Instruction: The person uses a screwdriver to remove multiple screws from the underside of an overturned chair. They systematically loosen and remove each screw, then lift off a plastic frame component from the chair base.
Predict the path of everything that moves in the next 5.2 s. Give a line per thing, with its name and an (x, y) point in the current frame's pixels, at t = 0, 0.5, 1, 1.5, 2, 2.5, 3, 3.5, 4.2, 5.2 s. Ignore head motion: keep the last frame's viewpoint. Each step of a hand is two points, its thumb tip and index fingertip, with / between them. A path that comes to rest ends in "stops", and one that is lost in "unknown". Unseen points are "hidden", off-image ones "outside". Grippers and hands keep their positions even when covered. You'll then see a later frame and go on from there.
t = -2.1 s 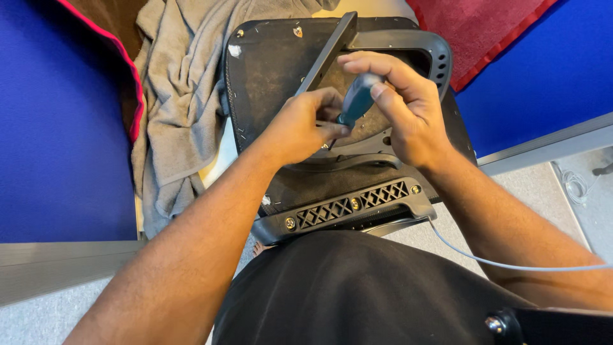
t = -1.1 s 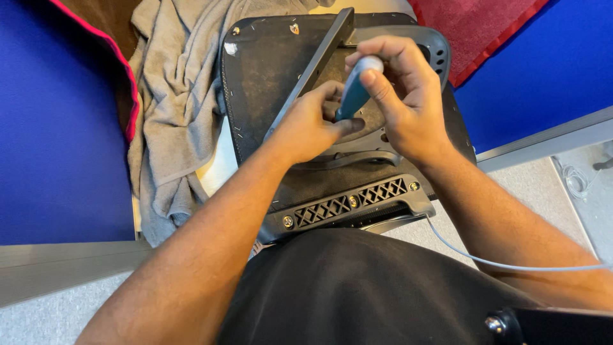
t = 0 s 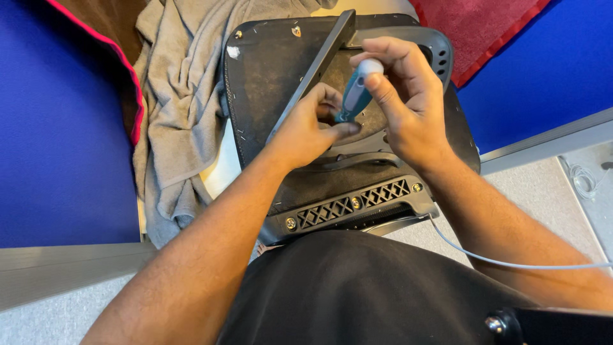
teal-handled screwdriver: (354, 99) (355, 98) (361, 100) (362, 100) (364, 101) (364, 94) (368, 98) (367, 98) (362, 97) (361, 93)
left hand: (356, 131)/(343, 106) (354, 128)/(349, 111) (360, 131)/(336, 114) (352, 173)/(332, 134) (345, 181)/(316, 156) stops
right hand: (365, 72)/(356, 49) (372, 83)/(359, 54) (358, 90)/(365, 49) (361, 88)/(363, 53) (362, 84)/(370, 49) (370, 86)/(384, 41) (363, 96)/(390, 45) (377, 95)/(386, 46) (369, 91)/(383, 40) (372, 90)/(380, 42)

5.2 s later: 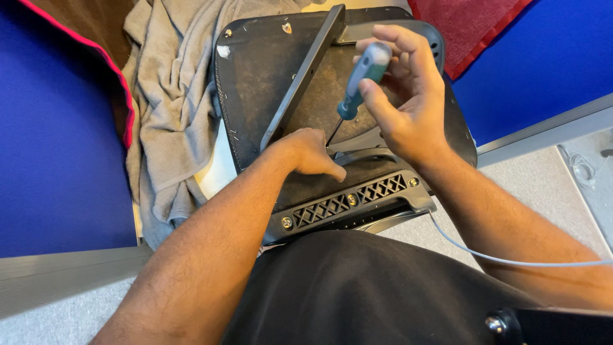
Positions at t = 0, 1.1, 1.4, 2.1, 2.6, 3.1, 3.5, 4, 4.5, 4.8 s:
teal-handled screwdriver: (356, 94) (412, 79) (445, 77) (472, 95) (408, 113) (397, 118) (369, 134) (362, 139) (360, 140) (356, 134)
black plastic loop armrest frame with round holes: (369, 140) (367, 142) (367, 142) (368, 150) (388, 143) (381, 145) (406, 94) (396, 107) (379, 114) (375, 110)
left hand: (339, 179)/(316, 159) (341, 134)/(342, 120) (353, 123)/(348, 114) (296, 110)/(282, 101) (310, 119)/(302, 103) (322, 125)/(308, 102) (323, 121)/(308, 101) stops
right hand: (368, 90)/(375, 41) (444, 69)/(469, 27) (480, 66)/(518, 29) (499, 86)/(544, 52) (424, 102)/(460, 64) (412, 108)/(448, 74) (371, 136)/(399, 103) (353, 146)/(391, 115) (348, 146)/(398, 126) (350, 147)/(387, 121)

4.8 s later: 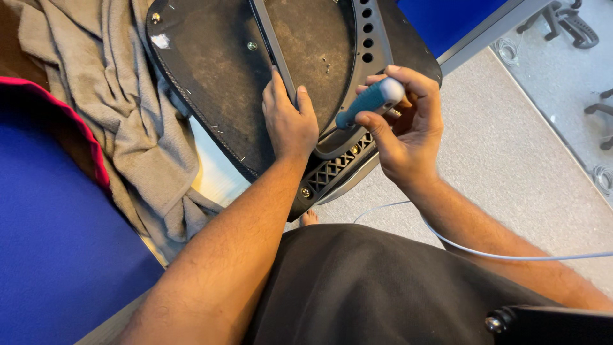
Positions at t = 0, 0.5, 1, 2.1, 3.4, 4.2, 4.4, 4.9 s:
teal-handled screwdriver: (360, 107) (344, 116) (360, 108) (366, 111) (359, 100) (368, 120) (356, 143) (346, 157)
black plastic loop armrest frame with round holes: (366, 69) (363, 68) (375, 66) (375, 66) (375, 66) (358, 72) (353, 71) (350, 39)
left hand: (303, 89)/(274, 69) (301, 91)/(272, 72) (342, 118)/(365, 91) (355, 142)/(371, 109) (359, 130)/(361, 98) (290, 78)/(269, 79) (292, 76)/(273, 56) (291, 63)/(284, 56)
right hand: (357, 122)/(390, 84) (341, 134)/(361, 86) (368, 119)/(380, 75) (373, 118)/(371, 85) (368, 96)/(367, 67) (377, 118)/(381, 106) (371, 146)/(368, 136) (357, 150)/(338, 148)

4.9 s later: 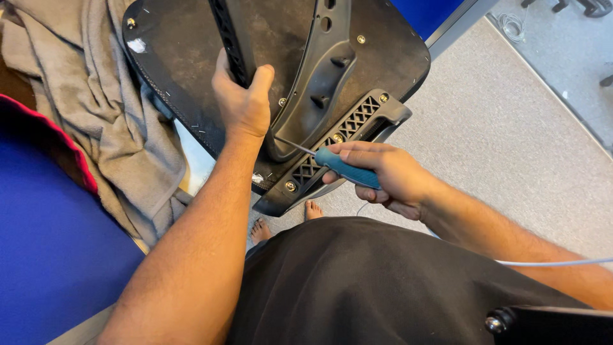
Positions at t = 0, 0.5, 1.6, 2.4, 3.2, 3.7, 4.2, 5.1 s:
teal-handled screwdriver: (333, 161) (323, 165) (329, 159) (328, 160) (326, 164) (326, 162) (322, 158) (319, 151)
black plastic loop armrest frame with round holes: (321, 40) (322, 34) (315, 31) (315, 34) (341, 30) (340, 33) (321, 26) (308, 24)
left hand: (267, 66)/(259, 59) (271, 63)/(259, 63) (265, 65)/(255, 64) (273, 95)/(245, 65) (268, 92)/(249, 72) (269, 91)/(248, 73) (263, 89)/(239, 74) (254, 88)/(230, 74)
right hand: (344, 153)/(325, 151) (333, 176)/(322, 151) (332, 181)/(327, 150) (338, 180)/(326, 145) (340, 177)/(331, 155) (335, 176)/(326, 164) (334, 153)/(320, 158) (328, 175)/(318, 141)

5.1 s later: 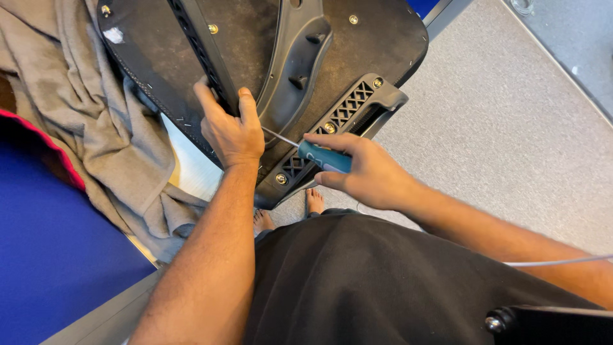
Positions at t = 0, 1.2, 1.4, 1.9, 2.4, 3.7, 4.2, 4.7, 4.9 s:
teal-handled screwdriver: (312, 152) (312, 150) (314, 152) (311, 150) (314, 153) (312, 156) (324, 142) (314, 157) (314, 158)
right hand: (322, 177)/(311, 142) (322, 172)/(311, 138) (334, 146)/(311, 141) (331, 159)/(313, 139) (323, 178)/(319, 142) (326, 174)/(315, 145) (329, 172)/(327, 142) (322, 176)/(316, 158) (323, 176)/(314, 159)

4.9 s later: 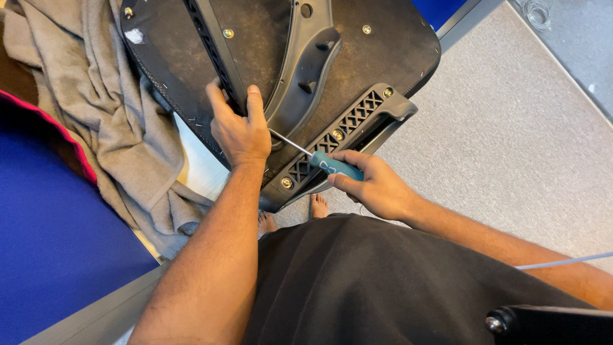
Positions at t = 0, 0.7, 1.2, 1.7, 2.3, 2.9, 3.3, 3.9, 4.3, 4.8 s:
teal-handled screwdriver: (323, 161) (338, 158) (327, 115) (321, 104) (332, 98) (374, 94) (393, 80) (415, 74) (415, 76) (429, 66)
black plastic loop armrest frame with round holes: (303, 30) (306, 40) (325, 55) (326, 56) (319, 59) (319, 59) (314, 60) (325, 111) (270, 103) (256, 97)
small dark screw: hidden (281, 112) (284, 79) (275, 79) (275, 60) hidden hidden hidden hidden hidden
left hand: (253, 88)/(230, 78) (254, 85)/(235, 80) (262, 90)/(251, 94) (263, 97)/(247, 110) (272, 72)/(276, 61) (287, 53)/(283, 42) (331, 104)/(312, 75) (282, 140)/(296, 116) (213, 124)/(232, 99) (343, 89)/(340, 50)
right hand: (331, 179)/(323, 162) (345, 179)/(338, 162) (337, 131)/(329, 110) (332, 117)/(327, 100) (352, 103)/(336, 92) (391, 105)/(379, 90) (411, 94)/(399, 77) (431, 87)/(417, 71) (431, 92)/(421, 72) (439, 85)/(434, 64)

